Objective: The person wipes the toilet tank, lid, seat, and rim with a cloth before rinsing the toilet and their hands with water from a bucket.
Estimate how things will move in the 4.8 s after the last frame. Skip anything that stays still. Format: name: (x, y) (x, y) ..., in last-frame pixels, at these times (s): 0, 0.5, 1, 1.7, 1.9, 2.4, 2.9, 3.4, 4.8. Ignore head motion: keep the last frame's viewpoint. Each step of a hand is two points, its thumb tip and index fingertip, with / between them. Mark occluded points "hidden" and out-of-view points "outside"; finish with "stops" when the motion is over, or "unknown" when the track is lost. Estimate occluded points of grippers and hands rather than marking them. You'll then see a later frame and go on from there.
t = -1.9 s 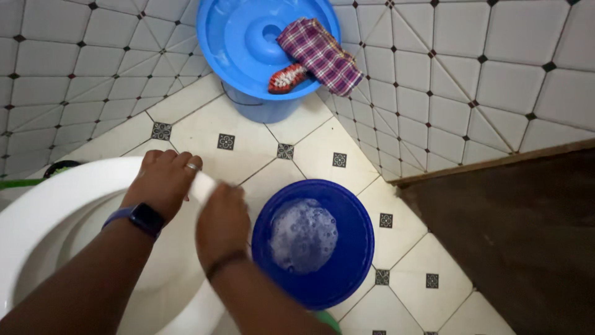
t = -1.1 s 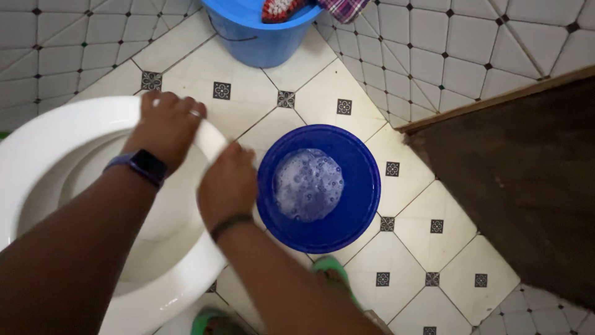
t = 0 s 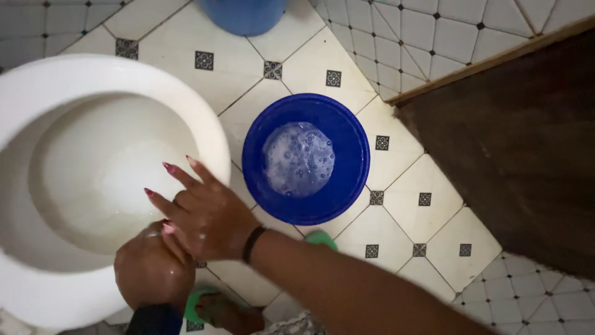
left hand: (170, 227)/(171, 225) (162, 233)/(164, 228) (120, 270)/(118, 260) (78, 271)/(63, 244) (49, 289)/outside outside outside (92, 260)/(43, 236) (93, 277)/(101, 273)
right hand: (170, 233)/(162, 192) (180, 222)/(191, 221) (165, 232)/(171, 222) (108, 287)/(112, 265) (115, 313)/(91, 271) (10, 293)/(25, 251) (3, 307)/(30, 282) outside outside

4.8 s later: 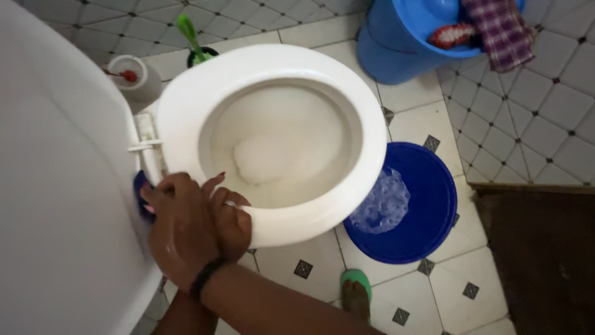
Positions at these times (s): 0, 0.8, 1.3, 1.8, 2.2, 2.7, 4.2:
small dark blue scrubbing cloth: (143, 194) (128, 171) (138, 178) (126, 153) (134, 177) (127, 151) (124, 108)
left hand: (236, 215)/(241, 215) (239, 221)/(244, 213) (240, 214)/(242, 203) (244, 214)/(244, 199) (244, 212)/(241, 195) (248, 205)/(242, 186) (234, 196)/(243, 181)
right hand: (162, 217)/(146, 197) (152, 212)/(140, 173) (168, 229)/(147, 191) (160, 198)/(142, 156) (163, 210)/(148, 166) (159, 202)/(144, 163) (123, 137)/(129, 87)

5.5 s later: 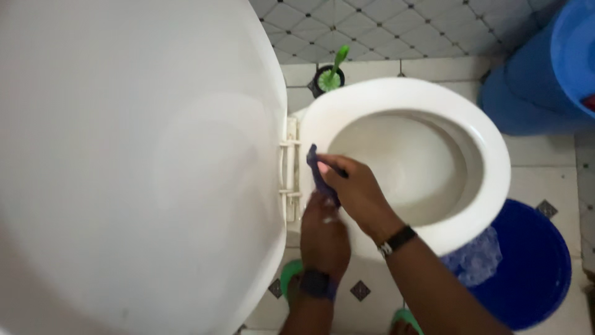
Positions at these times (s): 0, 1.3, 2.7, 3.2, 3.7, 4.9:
small dark blue scrubbing cloth: (320, 175) (279, 211) (280, 198) (283, 174) (312, 168) (451, 223)
white oval toilet seat: (403, 167) (403, 167) (403, 167) (403, 167) (403, 167) (244, 156)
left hand: (330, 210)/(326, 193) (275, 233)/(275, 235) (272, 232)/(278, 226) (274, 240)/(279, 231) (300, 248)/(305, 244) (259, 235)/(249, 243)
right hand: (321, 168)/(316, 157) (287, 243)/(288, 222) (288, 242)/(289, 233) (291, 201)/(279, 179) (316, 191)/(310, 177) (479, 213)/(440, 198)

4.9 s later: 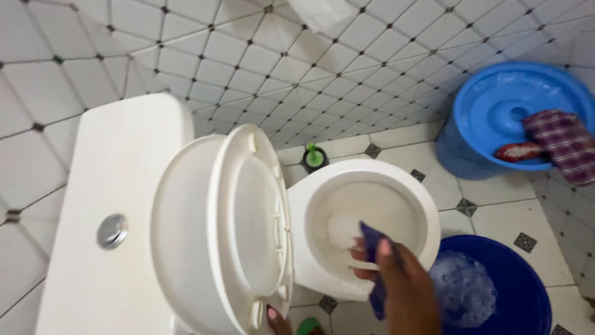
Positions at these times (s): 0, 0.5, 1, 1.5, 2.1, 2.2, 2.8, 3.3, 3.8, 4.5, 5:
small dark blue scrubbing cloth: (375, 256) (353, 309) (473, 328) (469, 288) (480, 287) (467, 289) (169, 182) (175, 197) (175, 197) (201, 144) (192, 194)
white oval toilet seat: (251, 228) (230, 234) (230, 234) (230, 234) (230, 234) (230, 234) (230, 234) (254, 236) (258, 233) (243, 233) (242, 231)
left hand: (267, 292)/(262, 302) (266, 317)/(285, 325) (446, 304)/(461, 309) (416, 263)/(419, 264) (434, 265)/(454, 271) (410, 269)/(429, 272) (154, 228)/(158, 218) (155, 231)/(160, 190) (150, 230)/(153, 185) (153, 227)/(163, 185) (158, 232)/(163, 191)
right hand: (385, 247)/(369, 240) (359, 293)/(348, 274) (487, 317)/(475, 301) (482, 285)/(474, 279) (501, 275)/(482, 267) (488, 275)/(460, 271) (179, 193)/(180, 167) (174, 251)/(178, 211) (167, 246)/(181, 198) (156, 186)/(191, 148) (175, 168)/(193, 132)

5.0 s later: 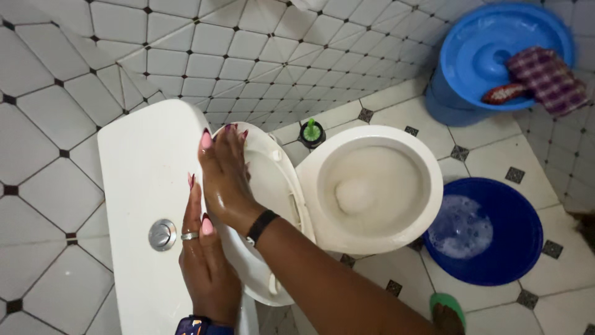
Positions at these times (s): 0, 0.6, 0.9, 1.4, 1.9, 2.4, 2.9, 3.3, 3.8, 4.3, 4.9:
small dark blue scrubbing cloth: (223, 187) (227, 247) (252, 278) (287, 260) (289, 264) (273, 260) (285, 263) (302, 262) (306, 255) (304, 251) (304, 228)
white oval toilet seat: (260, 212) (254, 212) (247, 206) (233, 188) (217, 194) (215, 195) (219, 194) (220, 193) (225, 189) (217, 202) (214, 215)
left hand: (206, 226)/(197, 188) (211, 224)/(192, 188) (216, 224)/(218, 190) (286, 272)/(285, 259) (276, 285)/(268, 277) (275, 274)/(271, 265) (279, 264)/(269, 269) (274, 261)/(272, 261) (280, 260)/(279, 252) (279, 253)/(282, 243) (274, 256)/(271, 250)
right hand: (202, 165)/(208, 127) (239, 301)/(235, 254) (277, 301)/(266, 285) (284, 284)/(284, 267) (275, 303)/(283, 271) (269, 298)/(286, 271) (286, 298)/(290, 264) (280, 294)/(296, 265) (301, 284)/(299, 263) (300, 282)/(304, 253) (307, 251)/(306, 234)

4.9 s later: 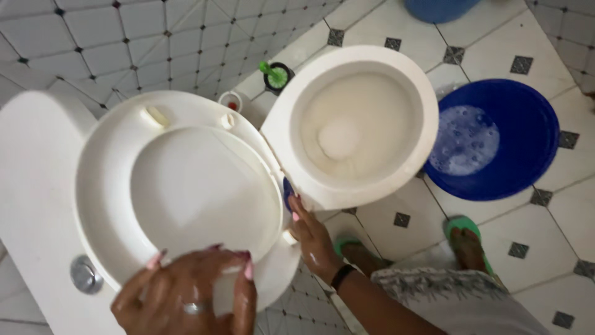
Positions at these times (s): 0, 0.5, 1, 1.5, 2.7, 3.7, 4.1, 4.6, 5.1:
small dark blue scrubbing cloth: (288, 194) (279, 180) (265, 156) (264, 146) (271, 156) (155, 94) (197, 98) (187, 108) (213, 118)
white oval toilet seat: (193, 200) (193, 205) (198, 203) (217, 200) (214, 200) (207, 205) (205, 207) (202, 208) (221, 208)
left hand: (234, 261)/(226, 257) (235, 252)/(221, 228) (222, 235)/(200, 189) (151, 185)/(132, 120) (143, 174)/(186, 158) (120, 170)/(146, 92) (124, 171)/(144, 98) (123, 174)/(146, 103) (88, 128)/(89, 83)
right hand: (297, 218)/(292, 199) (287, 201)/(284, 174) (267, 180)/(267, 153) (270, 169)/(275, 145) (276, 169)/(278, 148) (180, 126)/(181, 137) (196, 116)/(195, 102) (180, 133)/(173, 121) (212, 116)/(202, 111)

